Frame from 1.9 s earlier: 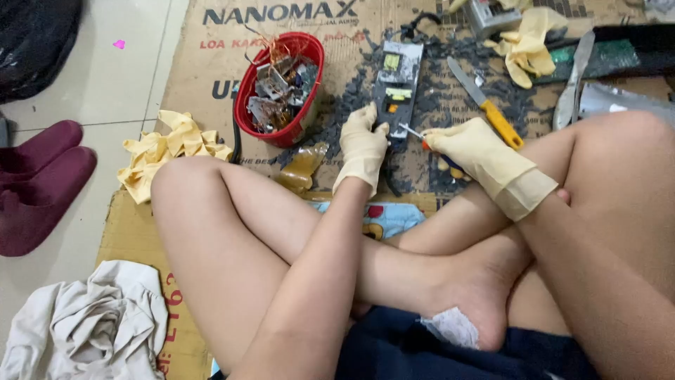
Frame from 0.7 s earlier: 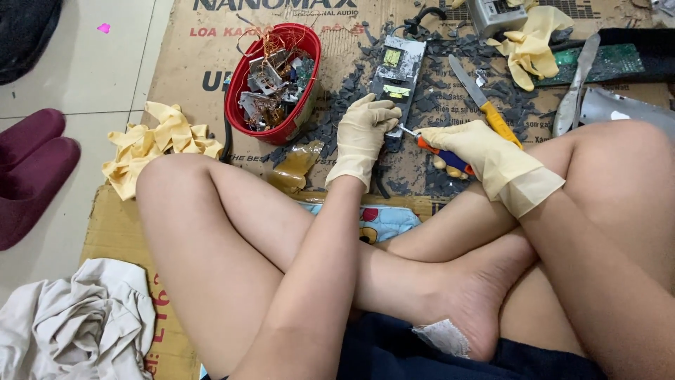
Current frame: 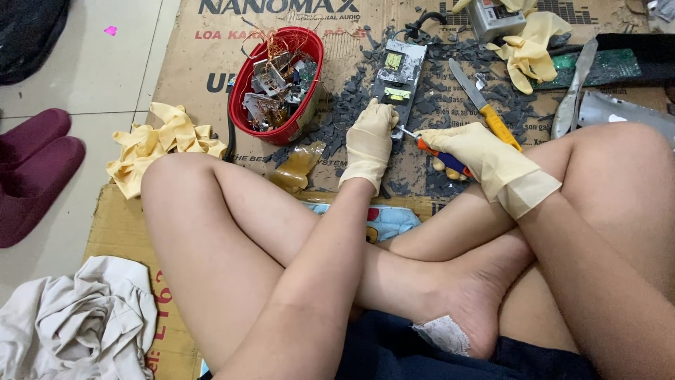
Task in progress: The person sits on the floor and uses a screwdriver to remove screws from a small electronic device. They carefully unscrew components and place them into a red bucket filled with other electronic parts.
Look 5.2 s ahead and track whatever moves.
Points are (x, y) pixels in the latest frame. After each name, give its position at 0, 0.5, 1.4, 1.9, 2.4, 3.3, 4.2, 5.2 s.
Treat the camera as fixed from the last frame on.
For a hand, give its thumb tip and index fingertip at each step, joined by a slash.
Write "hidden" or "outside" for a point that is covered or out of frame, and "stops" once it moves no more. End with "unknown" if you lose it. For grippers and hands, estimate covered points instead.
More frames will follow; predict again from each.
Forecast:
left hand: (397, 117)/(393, 117) (385, 107)/(384, 109) (388, 125)/(365, 105) (378, 115)/(344, 109) (387, 143)/(372, 152) (403, 149)/(396, 154) (396, 133)/(397, 151) (396, 136)/(398, 157)
right hand: (422, 135)/(423, 135) (421, 134)/(423, 138) (424, 150)/(430, 144) (426, 148)/(430, 147) (427, 151)/(432, 149) (423, 152)/(428, 149) (436, 132)/(431, 150) (415, 148)/(413, 163)

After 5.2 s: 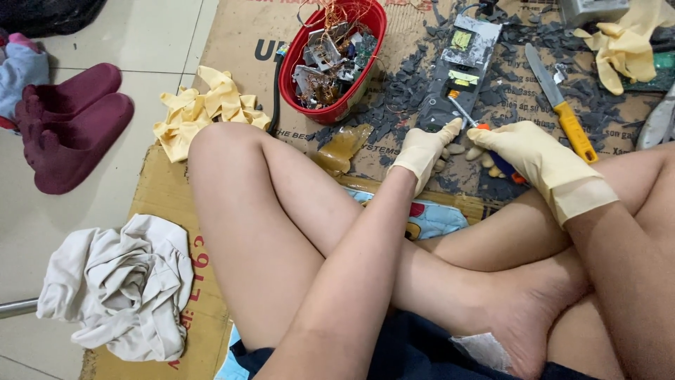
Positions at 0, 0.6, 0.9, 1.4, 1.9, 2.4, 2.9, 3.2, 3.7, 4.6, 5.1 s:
orange and blue screwdriver: (486, 135) (484, 136) (506, 123) (501, 130) (499, 146) (497, 141) (490, 141) (489, 142) (493, 130) (477, 133) (475, 135)
right hand: (477, 136)/(471, 153) (464, 135)/(475, 149) (497, 109)/(490, 138) (497, 114)/(492, 156) (486, 132)/(496, 170) (483, 133)/(504, 181) (479, 141)/(486, 171) (482, 139)/(485, 170) (488, 98)/(473, 142) (467, 127)/(469, 153) (465, 132)/(474, 154)

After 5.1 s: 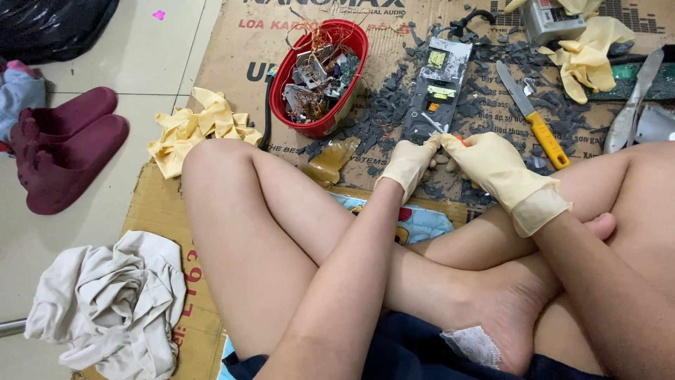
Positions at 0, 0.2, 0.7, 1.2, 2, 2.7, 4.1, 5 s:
orange and blue screwdriver: (457, 142) (457, 142) (459, 143) (475, 145) (485, 141) (483, 113) (473, 139) (470, 151)
left hand: (440, 141)/(433, 161) (441, 141)/(432, 160) (438, 140)/(431, 157) (449, 138)/(445, 154) (449, 142)/(440, 156) (454, 139)/(448, 151) (436, 133)/(435, 152) (438, 137)/(435, 158)
right hand: (447, 140)/(458, 161) (448, 139)/(457, 162) (450, 139)/(455, 167) (465, 137)/(475, 170) (474, 134)/(469, 135) (484, 90)/(476, 104) (469, 129)/(473, 132) (470, 147)/(471, 146)

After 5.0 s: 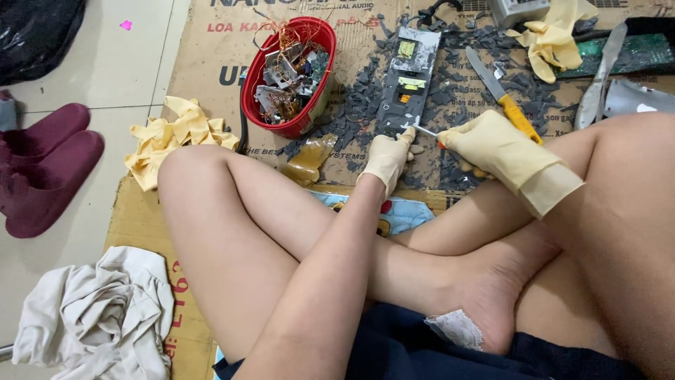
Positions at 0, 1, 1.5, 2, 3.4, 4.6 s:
orange and blue screwdriver: (447, 144) (435, 146) (427, 150) stops
right hand: (447, 140)/(449, 139) (427, 143)/(437, 147) (420, 146)/(440, 126) (425, 141)/(430, 154) (425, 141)/(427, 128) (419, 148)/(422, 135)

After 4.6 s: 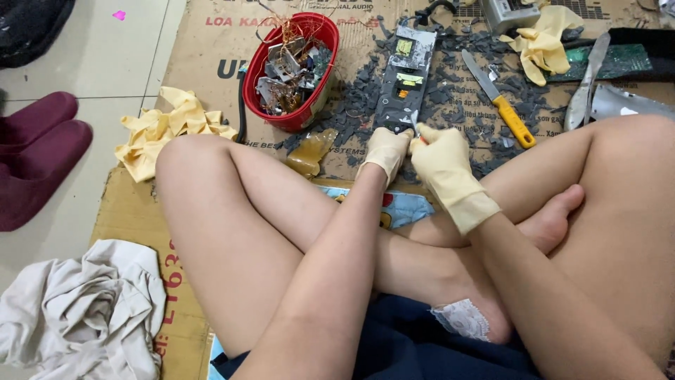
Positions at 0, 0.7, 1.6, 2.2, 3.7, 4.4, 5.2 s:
orange and blue screwdriver: (423, 146) (446, 140) (436, 137) (437, 139) (427, 141) stops
right hand: (415, 141)/(418, 128) (433, 132)/(434, 122) (429, 119)/(423, 113) (427, 145)/(422, 130) (421, 117)/(423, 112) (419, 130)/(420, 109) (422, 124)/(424, 96)

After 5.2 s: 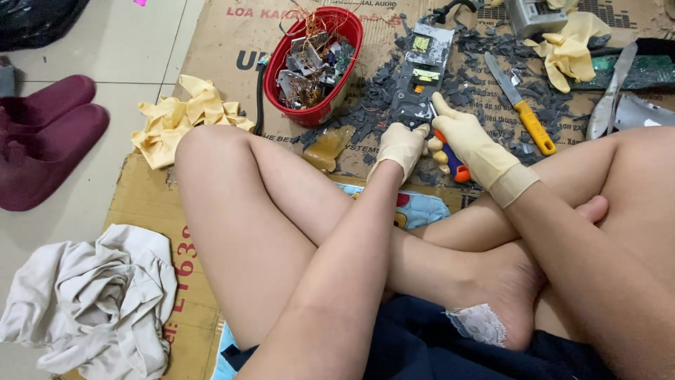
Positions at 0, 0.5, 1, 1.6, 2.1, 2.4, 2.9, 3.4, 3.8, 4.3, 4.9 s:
orange and blue screwdriver: (443, 139) (467, 119) (459, 135) (454, 144) (446, 131) (435, 116) (459, 132) (434, 93) (425, 84) (430, 94) (424, 103)
right hand: (437, 122)/(441, 93) (468, 98)/(461, 86) (453, 111)/(447, 124) (442, 124)/(442, 143) (431, 122)/(437, 142) (417, 108)/(432, 128) (448, 135)/(443, 99) (411, 100)/(438, 87) (416, 97)/(438, 95) (425, 105)/(434, 92) (427, 107)/(422, 99)

